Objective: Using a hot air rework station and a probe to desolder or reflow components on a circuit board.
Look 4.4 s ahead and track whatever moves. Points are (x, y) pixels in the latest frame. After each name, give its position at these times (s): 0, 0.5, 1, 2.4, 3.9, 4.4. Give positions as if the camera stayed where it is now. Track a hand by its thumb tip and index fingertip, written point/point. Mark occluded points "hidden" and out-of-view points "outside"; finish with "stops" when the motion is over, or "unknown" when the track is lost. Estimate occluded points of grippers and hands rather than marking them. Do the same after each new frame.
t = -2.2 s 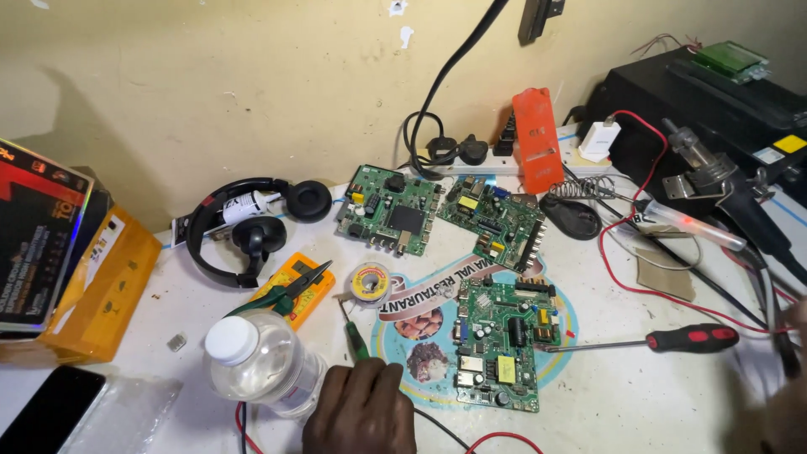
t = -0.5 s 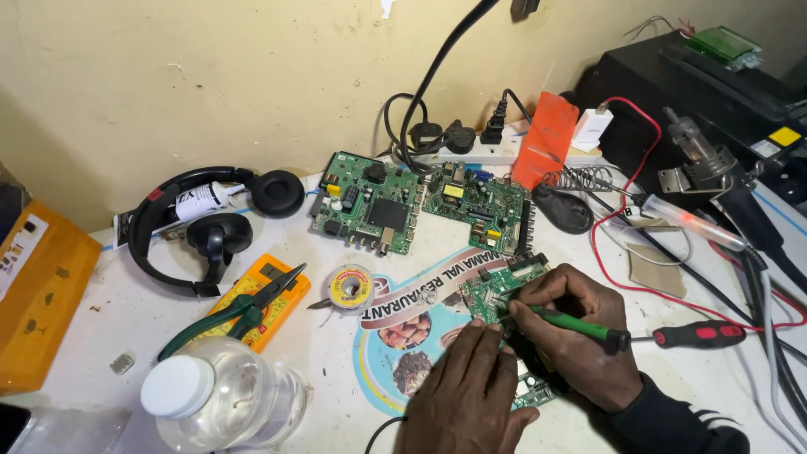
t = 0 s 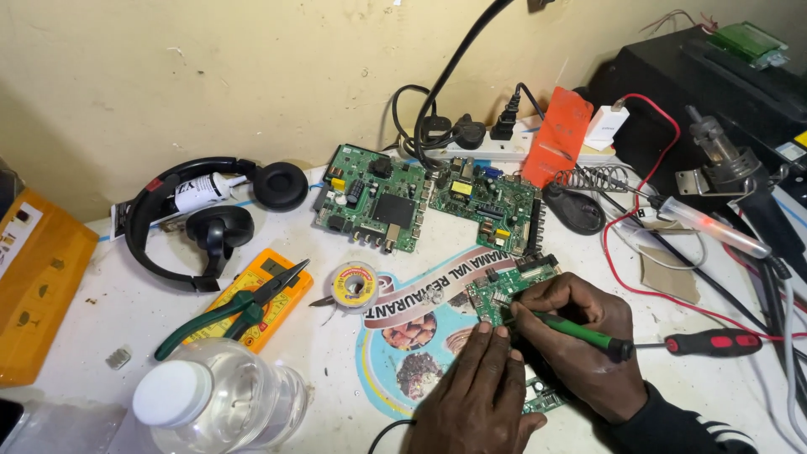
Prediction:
green-handled precision screwdriver: (570, 328) (573, 329) (569, 334) (613, 303) (577, 314) (577, 314)
green circuit board with yellow transformer: (514, 333) (516, 333) (515, 333) (512, 354) (464, 328) (465, 327)
black hot air gun with hose: (744, 183) (744, 183) (744, 183) (744, 183) (758, 191) (770, 185)
left hand: (542, 426)/(517, 356) (545, 423)/(517, 357) (545, 418)/(517, 355) (499, 394)/(483, 365) (405, 318)/(405, 295) (400, 325)/(409, 304)
right hand: (516, 308)/(534, 318) (518, 309)/(535, 316) (518, 313)/(536, 323) (629, 308)/(604, 258) (803, 198)/(739, 212) outside/(779, 217)

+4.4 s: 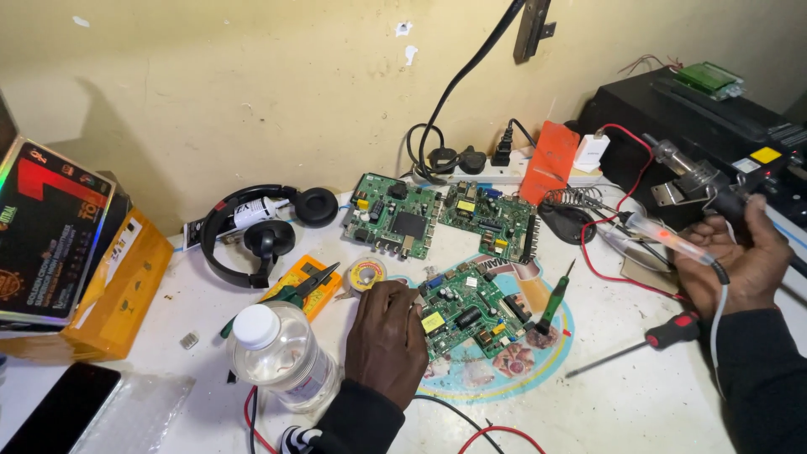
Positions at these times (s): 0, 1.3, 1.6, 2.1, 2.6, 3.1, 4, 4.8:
black hot air gun with hose: (719, 193) (574, 254) (562, 258) (559, 266) (552, 269) (559, 267) (564, 261) (555, 268)
red and black screwdriver: (667, 333) (684, 326) stops
left hand: (410, 311)/(417, 294) (435, 313)/(426, 292) stops
right hand: (758, 194)/(732, 220) (572, 235)/(581, 249) (555, 243)/(565, 252) (545, 250)/(555, 257) (535, 255)/(547, 263) (545, 252)/(557, 261) (551, 245)/(561, 254) (543, 252)/(552, 261)

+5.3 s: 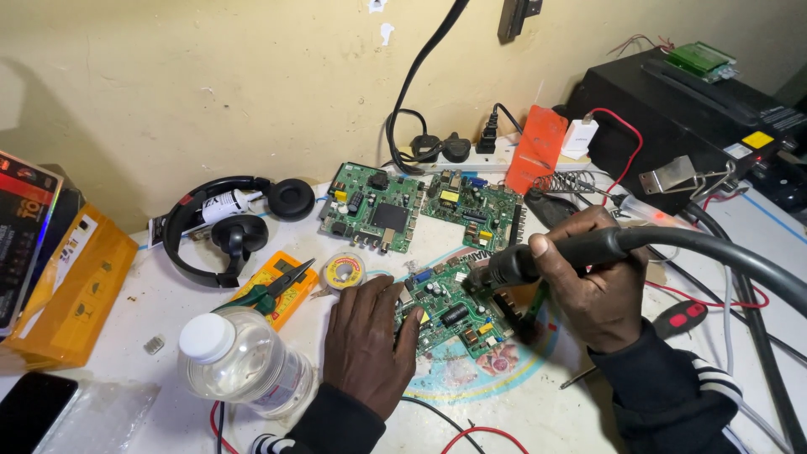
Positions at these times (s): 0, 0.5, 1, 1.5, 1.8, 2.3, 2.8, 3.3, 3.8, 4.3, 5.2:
black hot air gun with hose: (550, 256) (566, 243) (558, 244) (554, 249) (556, 250) (548, 254) (555, 251) (557, 248) (557, 249) (557, 248) (551, 254)
right hand: (539, 238)/(552, 252) (559, 222)/(571, 237) (548, 226)/(561, 239) (546, 229)/(560, 246) (549, 230)/(563, 246) (539, 237)/(548, 249) (547, 233)/(558, 248) (549, 227)/(564, 244) (546, 228)/(563, 246) (547, 228)/(562, 244) (544, 233)/(559, 250)

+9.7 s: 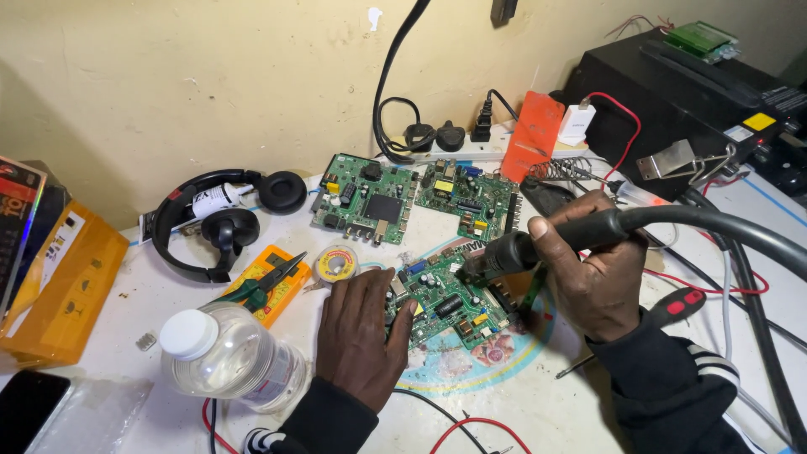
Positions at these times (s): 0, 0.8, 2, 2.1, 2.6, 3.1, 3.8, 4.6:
left hand: (409, 303)/(393, 270) (439, 329)/(390, 264) stops

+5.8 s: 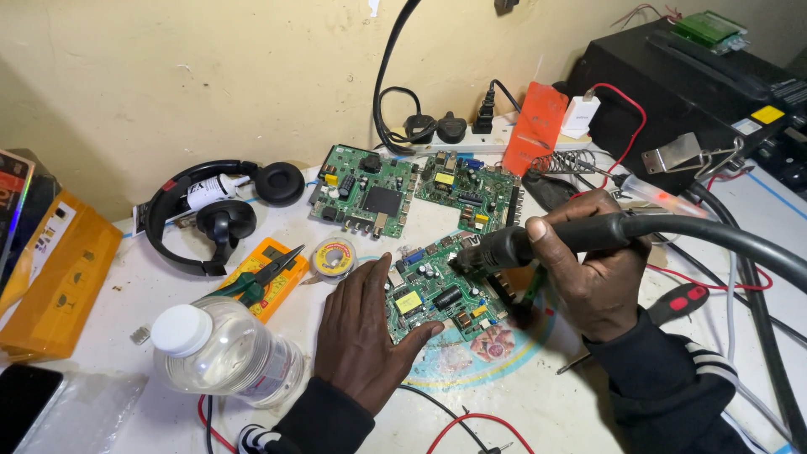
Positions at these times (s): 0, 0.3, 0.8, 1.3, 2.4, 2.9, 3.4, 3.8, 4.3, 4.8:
right hand: (535, 221)/(547, 236) (543, 219)/(555, 234) (550, 211)/(562, 229) (551, 209)/(561, 226) (547, 212)/(556, 226) (544, 215)/(555, 227) stops

